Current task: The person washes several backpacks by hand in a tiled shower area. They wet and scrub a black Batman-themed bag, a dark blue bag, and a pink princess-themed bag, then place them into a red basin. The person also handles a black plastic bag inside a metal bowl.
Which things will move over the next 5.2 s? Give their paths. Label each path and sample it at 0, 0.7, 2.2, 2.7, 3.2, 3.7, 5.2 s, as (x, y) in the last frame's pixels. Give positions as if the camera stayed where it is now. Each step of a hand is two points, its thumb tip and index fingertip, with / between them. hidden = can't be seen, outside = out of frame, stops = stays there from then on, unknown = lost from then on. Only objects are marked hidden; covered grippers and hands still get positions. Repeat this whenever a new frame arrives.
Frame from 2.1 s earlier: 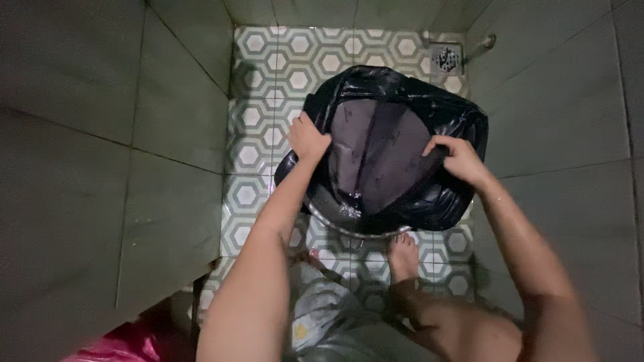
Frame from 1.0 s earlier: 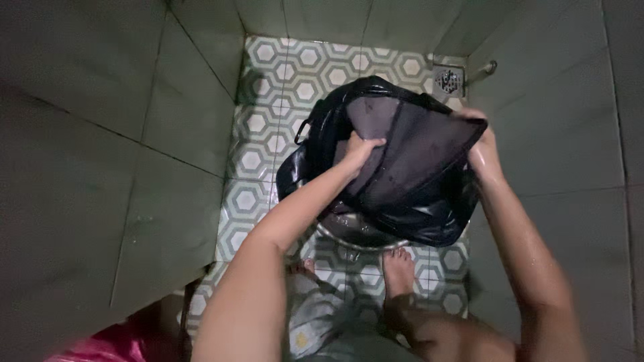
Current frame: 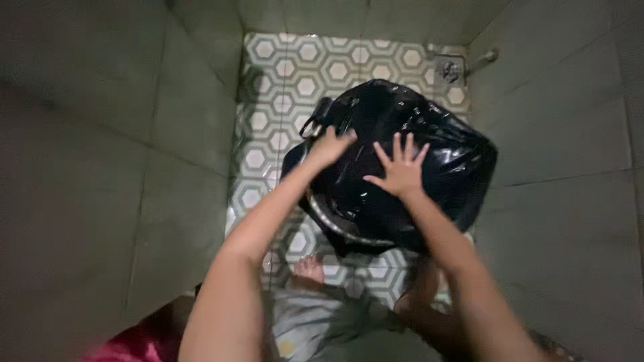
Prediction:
black backpack with gray lining: (397, 164) (388, 150) (492, 157) (431, 189) (402, 184) (452, 183) (380, 158)
left hand: (353, 135)/(340, 128) (356, 163)/(359, 131) (331, 161)/(317, 150) (305, 135)/(303, 134) (297, 124)/(310, 116) (323, 144)/(324, 135) (347, 187)/(336, 166)
right hand: (365, 177)/(375, 141) (358, 164)/(365, 132) (603, 181)/outside (499, 231)/(503, 211) (516, 268)/(488, 242) (596, 217)/(588, 205) (325, 172)/(327, 160)

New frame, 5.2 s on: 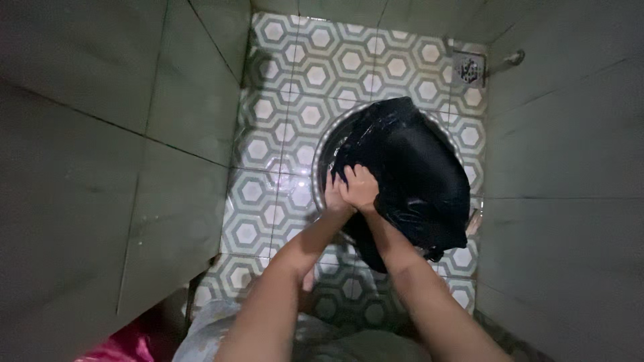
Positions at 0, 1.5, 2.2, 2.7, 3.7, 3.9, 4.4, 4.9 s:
black backpack with gray lining: (402, 181) (521, 247) (584, 280) (588, 286) (430, 215) (413, 209) (370, 216) (361, 207)
left hand: (361, 201)/(354, 176) (363, 199)/(358, 174) (408, 209)/(397, 200) (422, 204)/(420, 195) (396, 154)/(374, 165) (396, 176)/(369, 173) (379, 205)/(363, 202) (383, 212)/(347, 185)
right hand: (344, 182)/(348, 171) (624, 303)/outside outside outside (485, 211)/(527, 177) (440, 202)/(479, 161) (377, 191)/(380, 182) (379, 197)/(380, 186)

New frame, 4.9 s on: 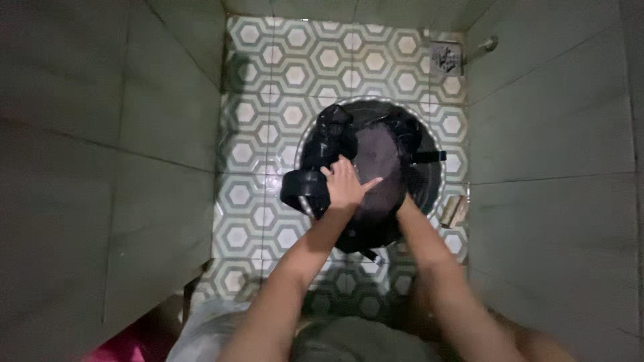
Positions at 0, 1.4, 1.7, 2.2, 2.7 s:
black backpack with gray lining: (360, 179) (364, 173) (368, 161) (359, 174) (371, 160)
left hand: (381, 181)/(344, 158) (400, 190)/(390, 153) (389, 182)/(382, 154) (385, 220)/(380, 184) (388, 206)/(389, 173)
right hand: (377, 169)/(377, 158) (420, 148)/(406, 153) (403, 159)/(413, 158) (408, 151)/(404, 154) (413, 168)/(421, 162)

